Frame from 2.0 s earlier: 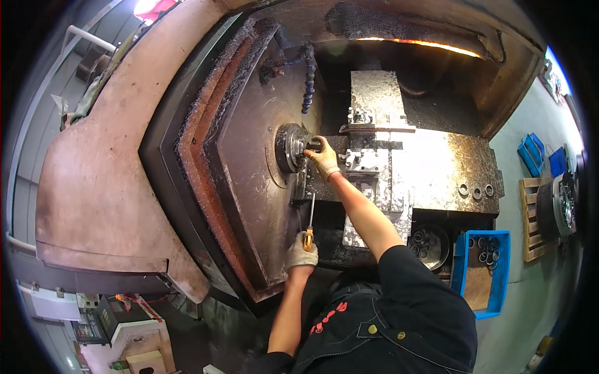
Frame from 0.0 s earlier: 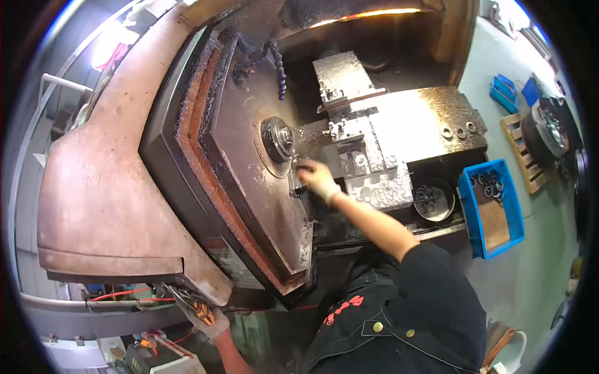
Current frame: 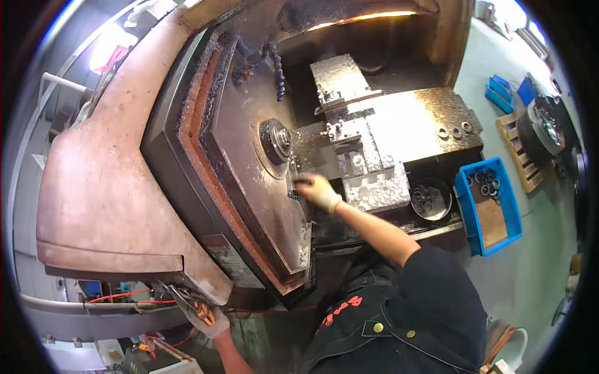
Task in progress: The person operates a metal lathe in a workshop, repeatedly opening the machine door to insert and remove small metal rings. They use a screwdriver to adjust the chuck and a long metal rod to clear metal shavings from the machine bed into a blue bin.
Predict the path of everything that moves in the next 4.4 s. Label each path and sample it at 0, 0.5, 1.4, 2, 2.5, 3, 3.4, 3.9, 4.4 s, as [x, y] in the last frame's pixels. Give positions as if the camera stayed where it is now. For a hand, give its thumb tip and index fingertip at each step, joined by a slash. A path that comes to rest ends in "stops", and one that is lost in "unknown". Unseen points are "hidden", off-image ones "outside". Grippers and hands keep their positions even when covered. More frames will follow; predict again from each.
orange-handled screwdriver: [194, 305] [207, 286] [362, 318] [426, 314] [412, 345] [376, 365] outside outside [419, 324]
black sliding lathe door with orange grid window: [192, 206] [192, 206] [320, 267] [449, 288] [439, 344] [439, 344] [439, 344] hidden hidden
small metal ring: [302, 182] hidden hidden hidden [449, 361] outside outside outside hidden
left hand: [207, 307]/[185, 304] [214, 298]/[202, 286] [353, 326]/[360, 318] [414, 319]/[426, 315] [399, 346]/[412, 341] [366, 362]/[375, 360] outside outside [416, 318]/[417, 313]
right hand: [299, 188]/[295, 180] [287, 304]/[283, 285] [388, 295]/[381, 283] [444, 277]/[438, 268] [457, 365]/[458, 356] outside outside outside outside

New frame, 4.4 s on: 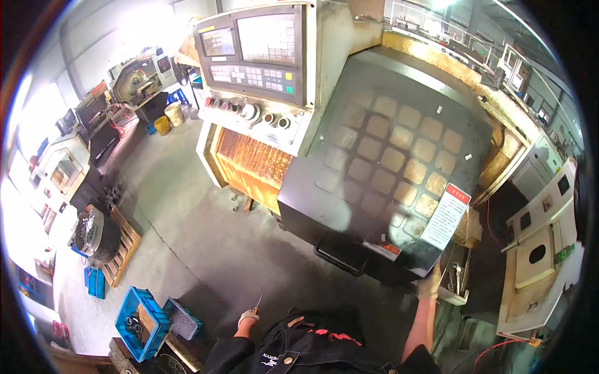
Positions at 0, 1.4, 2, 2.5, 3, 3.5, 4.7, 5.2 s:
orange-handled screwdriver: [257, 306] [244, 293] [253, 293] [247, 296] [250, 297] [245, 303] [248, 305] [247, 308]
gray sliding lathe door with grid window: [384, 164] [384, 159] [387, 157] [381, 162] [371, 156] [351, 150] [340, 146] [336, 152]
left hand: [254, 316]/[252, 316] [256, 297]/[253, 300] [257, 298]/[252, 300] [250, 305]/[245, 306] [252, 310]/[248, 308] [250, 312]/[247, 308] [249, 313]/[247, 311] [248, 314]/[248, 314]
right hand: [434, 260]/[432, 252] [435, 261]/[432, 255] [434, 260]/[430, 255] [435, 261]/[433, 254] [424, 255]/[421, 247] [388, 235]/[381, 231] [368, 225]/[363, 218] [363, 225]/[359, 222]

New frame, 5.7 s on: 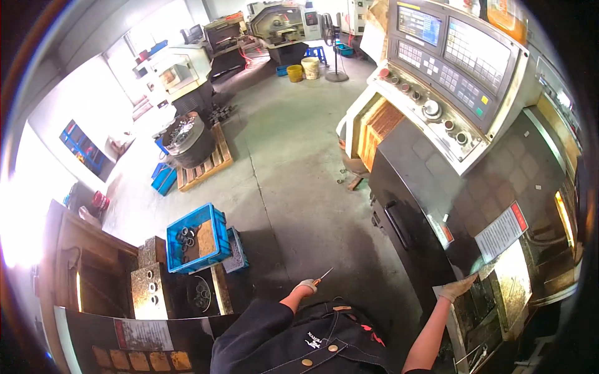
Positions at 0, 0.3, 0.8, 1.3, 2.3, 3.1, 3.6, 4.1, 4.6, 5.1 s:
orange-handled screwdriver: [320, 279] [318, 281] [308, 272] [315, 265] [390, 288] [464, 236] [461, 236] [483, 222] [485, 214] [440, 253]
gray sliding lathe door with grid window: [468, 201] [474, 203] [492, 192] [495, 193] [488, 172] [511, 149] stops
small metal ring: hidden hidden hidden [486, 271] [479, 245] [505, 256] [510, 213] [509, 214] [509, 204] [501, 197]
left hand: [313, 288]/[313, 286] [312, 290]/[311, 288] [311, 280]/[311, 275] [317, 279]/[318, 273] [384, 295]/[388, 285] [459, 248]/[457, 239] [457, 246]/[455, 237] [475, 227]/[470, 219] [482, 222]/[476, 215] [439, 257]/[436, 254]
right hand: [474, 276]/[477, 271] [471, 276]/[478, 271] [470, 269]/[460, 265] [468, 268]/[458, 266] [453, 244]/[448, 240] [479, 261]/[473, 257] [495, 206]/[491, 210] [488, 201]/[488, 201] [495, 201]/[494, 201] [482, 200]/[486, 196]

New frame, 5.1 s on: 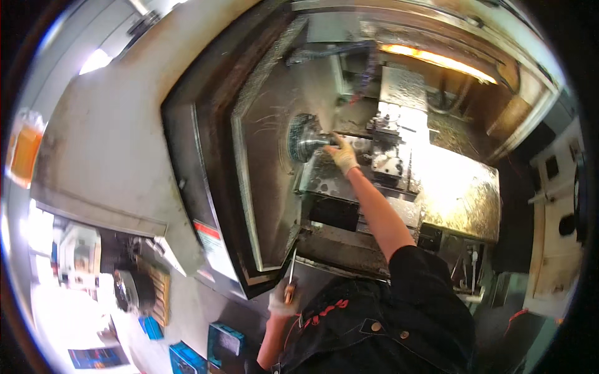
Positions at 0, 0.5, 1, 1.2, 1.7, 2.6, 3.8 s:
orange-handled screwdriver: [291, 280] [175, 263] [182, 253] [180, 251] [186, 253] [260, 328] [279, 369]
gray sliding lathe door with grid window: [201, 178] [201, 178] [201, 178] [201, 178] [201, 178] [277, 242] [291, 234]
small metal ring: [329, 139] [327, 141] [333, 140] [331, 143] [319, 157] hidden hidden
small metal ring: hidden hidden hidden hidden hidden [327, 339] [243, 323]
left hand: [290, 287]/[289, 283] [173, 273]/[169, 262] [177, 268]/[174, 252] [176, 266]/[174, 251] [184, 268]/[180, 254] [266, 335]/[264, 332] outside
right hand: [323, 151]/[329, 138] [335, 142]/[339, 128] [337, 142]/[344, 127] [337, 143]/[342, 126] [273, 272]/[266, 257] [343, 320]/[340, 313] [245, 309]/[246, 314]

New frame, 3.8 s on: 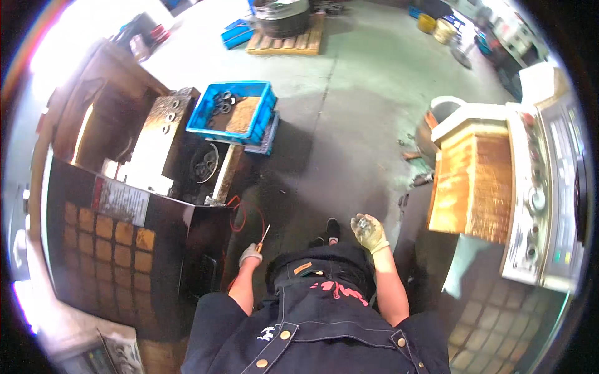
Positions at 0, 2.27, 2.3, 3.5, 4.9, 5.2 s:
orange-handled screwdriver: [263, 239] [296, 278] [292, 277] [267, 312] [248, 318] [198, 286]
black sliding lathe door with orange grid window: [122, 252] [122, 252] [122, 252] [111, 264] [98, 305] [62, 282]
small metal ring: [363, 225] [217, 113] [218, 111] hidden hidden hidden
small metal ring: hidden hidden hidden hidden [167, 279] [153, 250]
left hand: [258, 252]/[256, 248] [302, 272]/[295, 278] [302, 272]/[294, 278] [277, 312]/[273, 313] [255, 315]/[250, 314] [207, 286]/[202, 286]
right hand: [369, 214]/[361, 216] [217, 109]/[215, 113] [219, 110]/[217, 113] [187, 161]/[183, 165] [166, 281]/[169, 283] [155, 256]/[158, 260]

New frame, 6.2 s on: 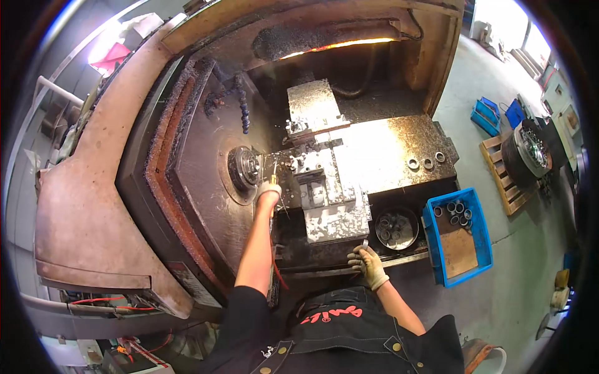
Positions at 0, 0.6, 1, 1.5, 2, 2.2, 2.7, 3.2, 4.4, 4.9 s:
orange-handled screwdriver: [274, 173] [268, 220] [266, 225] [266, 223] [270, 227] [270, 228] [262, 220] [267, 219] [173, 313] [173, 324]
small metal ring: [255, 168] [255, 168] [258, 164] [258, 166] [268, 168] [269, 171] hidden hidden hidden hidden
small metal ring: [365, 244] [286, 184] [268, 151] [268, 151] [268, 156] [268, 160] [261, 163] [258, 166] [258, 161] [254, 164]
left hand: [273, 186]/[273, 186] [277, 233]/[268, 226] [271, 240]/[264, 236] [272, 238]/[267, 234] [276, 241]/[271, 234] [278, 244]/[273, 237] [269, 237]/[264, 231] [274, 235]/[269, 229] [179, 321]/[166, 311] [180, 324]/[167, 318]
right hand: [360, 249]/[356, 250] [280, 191]/[279, 189] [255, 158]/[266, 152] [259, 158]/[264, 154] [270, 153]/[266, 157] [267, 157]/[264, 163] [263, 163]/[263, 164] [261, 164]/[261, 164] [264, 156]/[266, 153] [262, 162]/[263, 158]

